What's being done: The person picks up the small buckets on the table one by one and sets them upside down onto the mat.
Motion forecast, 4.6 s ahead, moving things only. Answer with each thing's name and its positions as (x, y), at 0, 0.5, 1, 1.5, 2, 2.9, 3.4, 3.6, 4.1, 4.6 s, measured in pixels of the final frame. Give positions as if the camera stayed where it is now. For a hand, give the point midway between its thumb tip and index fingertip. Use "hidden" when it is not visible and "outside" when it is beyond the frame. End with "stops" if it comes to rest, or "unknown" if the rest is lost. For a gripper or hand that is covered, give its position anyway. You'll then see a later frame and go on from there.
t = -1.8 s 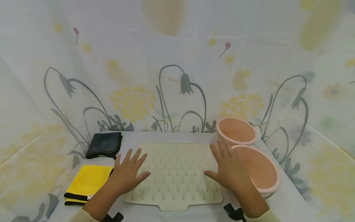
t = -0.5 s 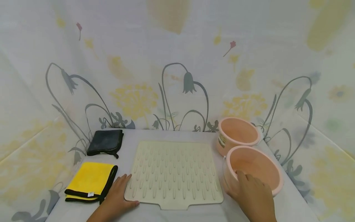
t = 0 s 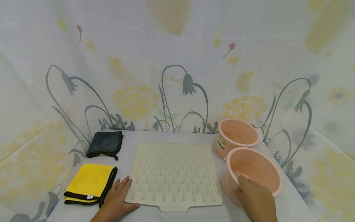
pink bucket with pale blue handle: (252, 175) (254, 175) (248, 172) (234, 169) (218, 164) (191, 165) (178, 166) (175, 168) (170, 169) (168, 168)
left hand: (139, 191) (139, 191) (139, 191) (139, 191) (139, 191) (141, 182) (153, 164) (155, 163) (153, 160) (151, 160)
right hand: (238, 190) (240, 189) (241, 187) (234, 185) (223, 181) (199, 176) (189, 178) (186, 179) (181, 180) (179, 181)

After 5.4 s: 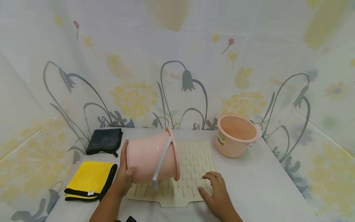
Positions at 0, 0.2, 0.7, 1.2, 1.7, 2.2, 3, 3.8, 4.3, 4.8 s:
pink bucket with pale blue handle: (153, 158) (148, 156) (141, 150) (128, 148) (125, 150) (140, 153) (147, 156) (150, 155) stops
left hand: (134, 151) (131, 150) (124, 143) (111, 140) (111, 139) (132, 139) (157, 138) (164, 139) (164, 138) (154, 131)
right hand: (201, 181) (208, 181) (213, 189) (214, 188) (215, 187) (213, 189) stops

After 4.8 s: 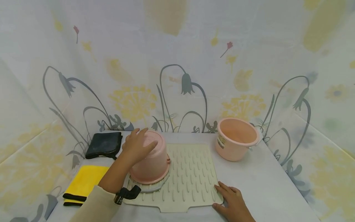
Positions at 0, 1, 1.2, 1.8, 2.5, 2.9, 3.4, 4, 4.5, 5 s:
left hand: (154, 134) (136, 167) (137, 178) (139, 192) stops

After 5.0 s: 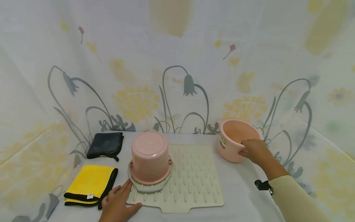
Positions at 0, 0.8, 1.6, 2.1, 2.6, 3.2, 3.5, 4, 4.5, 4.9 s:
pink bucket with label: (239, 141) (240, 143) (226, 147) (219, 152) (216, 155) (214, 157) (211, 157) (208, 159) stops
left hand: (140, 192) (140, 192) (140, 192) (140, 192) (140, 192) (140, 192) (139, 192) (138, 184) (156, 175) (173, 169)
right hand: (242, 151) (241, 153) (233, 160) (229, 166) (227, 165) (223, 167) (220, 169) (217, 170) stops

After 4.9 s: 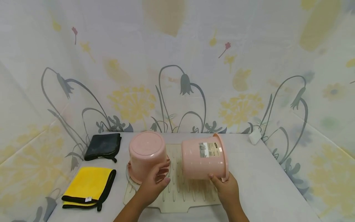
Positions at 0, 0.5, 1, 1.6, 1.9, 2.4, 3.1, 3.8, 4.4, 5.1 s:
pink bucket with label: (205, 158) (204, 158) (203, 157) (201, 157) (201, 157) (200, 158) (199, 153) (193, 143) (188, 133) (185, 138)
left hand: (171, 169) (178, 156) (181, 145) (182, 145) (184, 145) (183, 148) (181, 142) (176, 128) (174, 116) (187, 122)
right hand: (213, 170) (213, 170) (211, 170) (209, 169) (209, 170) (209, 172) (225, 173) (220, 191) (216, 194) (216, 194)

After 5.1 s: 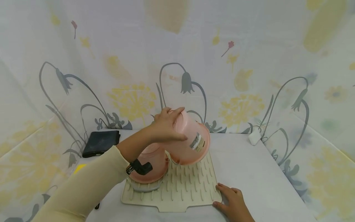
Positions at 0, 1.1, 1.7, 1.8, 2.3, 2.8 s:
pink bucket with label: (185, 138) (194, 162) (197, 163) (197, 162) (195, 162) (194, 162)
left hand: (187, 121) (209, 151) (215, 156) (214, 156) (212, 155) (209, 146)

